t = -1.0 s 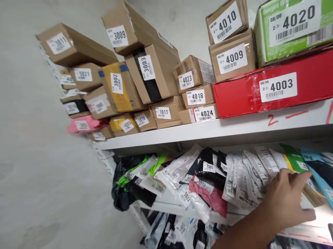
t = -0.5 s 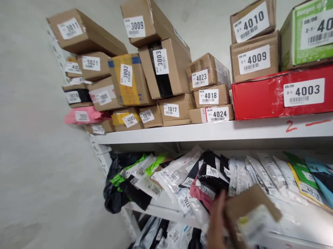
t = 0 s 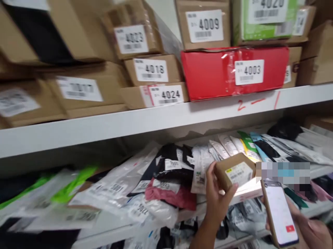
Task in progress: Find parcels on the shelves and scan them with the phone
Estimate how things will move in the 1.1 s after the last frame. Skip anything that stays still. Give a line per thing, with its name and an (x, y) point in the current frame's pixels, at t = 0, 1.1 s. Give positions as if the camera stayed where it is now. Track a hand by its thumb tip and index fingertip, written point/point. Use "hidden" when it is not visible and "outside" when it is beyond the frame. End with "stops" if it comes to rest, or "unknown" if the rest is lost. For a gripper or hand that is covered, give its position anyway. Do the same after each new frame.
small brown cardboard box with a label: (235, 173) (256, 166)
left hand: (234, 186)/(216, 164) (251, 173)/(244, 157)

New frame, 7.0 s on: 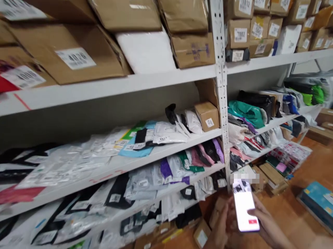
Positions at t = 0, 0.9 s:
smartphone: (246, 205) (266, 238)
left hand: (225, 201)/(234, 197) (253, 238)/(258, 221)
right hand: (246, 210)/(241, 193) (279, 248)/(262, 218)

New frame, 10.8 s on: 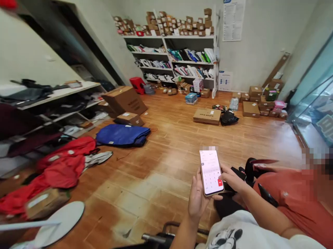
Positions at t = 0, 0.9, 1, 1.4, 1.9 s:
smartphone: (211, 172) (134, 101) (131, 98) (132, 83) (126, 73)
left hand: (196, 174)/(204, 164) (125, 100)/(133, 103) (122, 96)/(130, 99) (124, 81)/(131, 83) (121, 73)/(126, 75)
right hand: (220, 180)/(210, 168) (135, 103)/(133, 100) (132, 100)/(131, 96) (133, 84)/(132, 82) (125, 72)/(127, 73)

